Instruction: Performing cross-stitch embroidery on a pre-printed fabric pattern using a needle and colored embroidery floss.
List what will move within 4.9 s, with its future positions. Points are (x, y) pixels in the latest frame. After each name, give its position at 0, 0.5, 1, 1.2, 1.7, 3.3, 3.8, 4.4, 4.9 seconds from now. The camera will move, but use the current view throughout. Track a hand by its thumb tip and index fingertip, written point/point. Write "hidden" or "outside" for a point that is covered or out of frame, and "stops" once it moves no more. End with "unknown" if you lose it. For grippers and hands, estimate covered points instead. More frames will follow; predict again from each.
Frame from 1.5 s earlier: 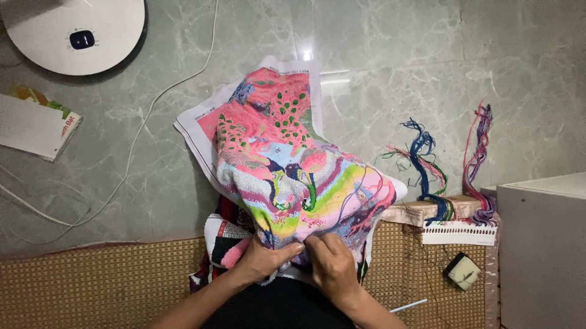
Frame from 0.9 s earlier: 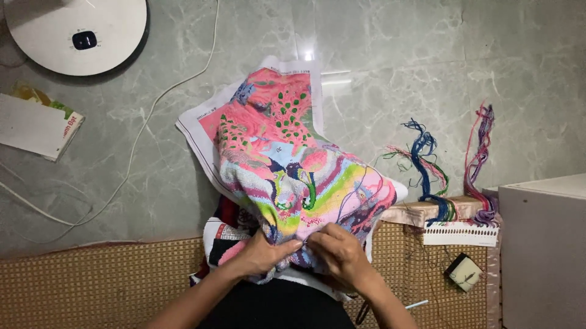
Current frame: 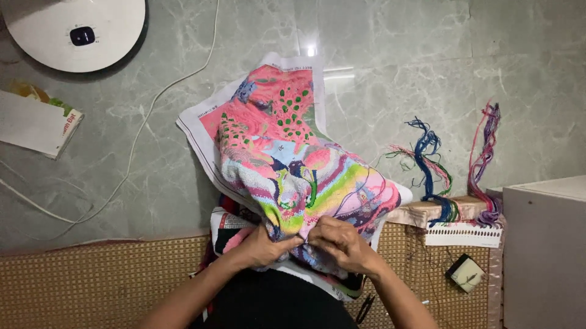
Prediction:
needle with dark blue floss: (307, 239) (314, 238) (304, 246) (302, 254) (311, 240) hidden hidden (312, 235) (312, 236)
left hand: (298, 243)/(300, 228) (300, 243)/(304, 225) (300, 255)/(309, 232) (301, 254)/(306, 237) (306, 242)/(313, 223) (306, 250)/(313, 227) (305, 216)/(285, 213) (301, 243)/(305, 221) (304, 238)/(308, 219)
right hand: (314, 244)/(308, 241) (320, 239)/(319, 242) (309, 251)/(309, 242) (304, 256)/(307, 254) (311, 247)/(312, 238) unknown

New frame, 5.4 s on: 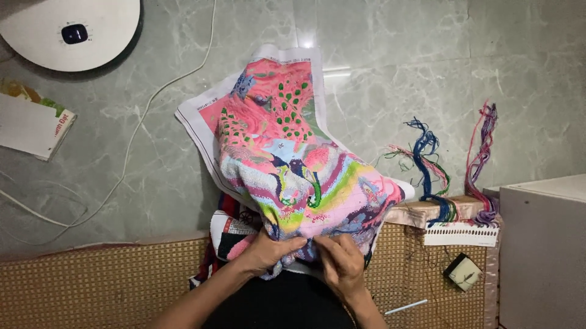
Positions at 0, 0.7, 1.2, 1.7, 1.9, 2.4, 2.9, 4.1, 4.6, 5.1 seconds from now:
needle with dark blue floss: (313, 239) (312, 237) (313, 235) (312, 237) (310, 238) (310, 238) (317, 237) hidden (335, 227) (311, 240)

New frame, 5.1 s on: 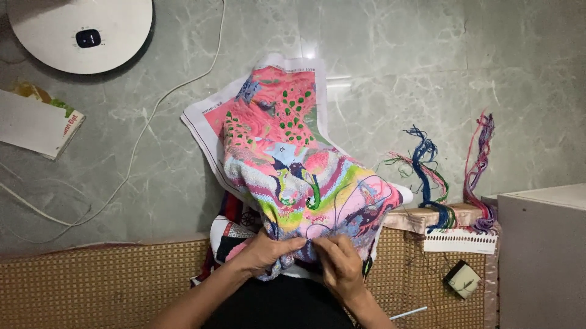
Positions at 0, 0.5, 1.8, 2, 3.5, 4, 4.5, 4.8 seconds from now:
needle with dark blue floss: (312, 240) (310, 238) (312, 237) (311, 237) (318, 265) (318, 256) (318, 247) (318, 242)
right hand: (318, 248)/(313, 238) (320, 246)/(313, 237) (317, 240)/(313, 236) (317, 240)/(311, 236) (324, 287)/(328, 295) unknown

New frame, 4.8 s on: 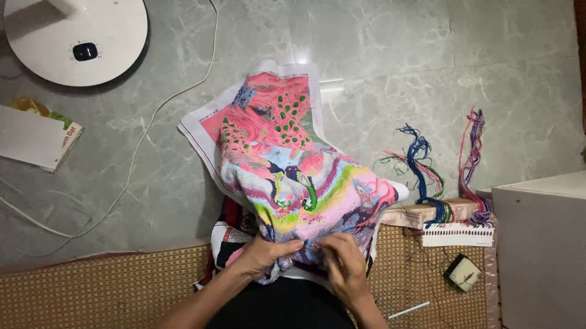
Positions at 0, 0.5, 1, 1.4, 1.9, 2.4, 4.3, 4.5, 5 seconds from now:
needle with dark blue floss: (316, 243) (308, 240) (307, 240) (304, 237) (306, 238) (306, 239) hidden (314, 235) (311, 243)
right hand: (328, 251)/(322, 242) (318, 252)/(311, 238) (318, 251)/(309, 238) (312, 245)/(307, 233) (313, 243)/(307, 238) (312, 244)/(306, 239) unknown

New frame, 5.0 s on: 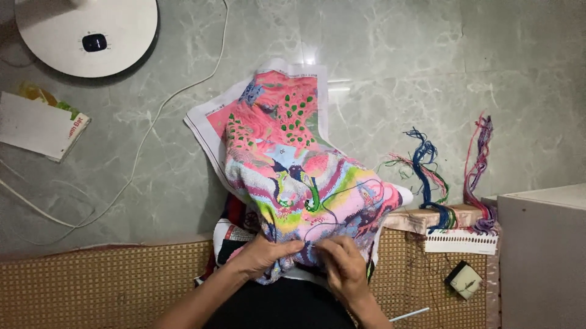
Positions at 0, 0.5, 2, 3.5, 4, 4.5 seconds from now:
needle with dark blue floss: (315, 244) (310, 242) (311, 241) (314, 266) (331, 257) (349, 247)
right hand: (322, 253)/(317, 242) (316, 250)/(312, 241) (317, 246)/(313, 244) (327, 289)/(329, 292) unknown

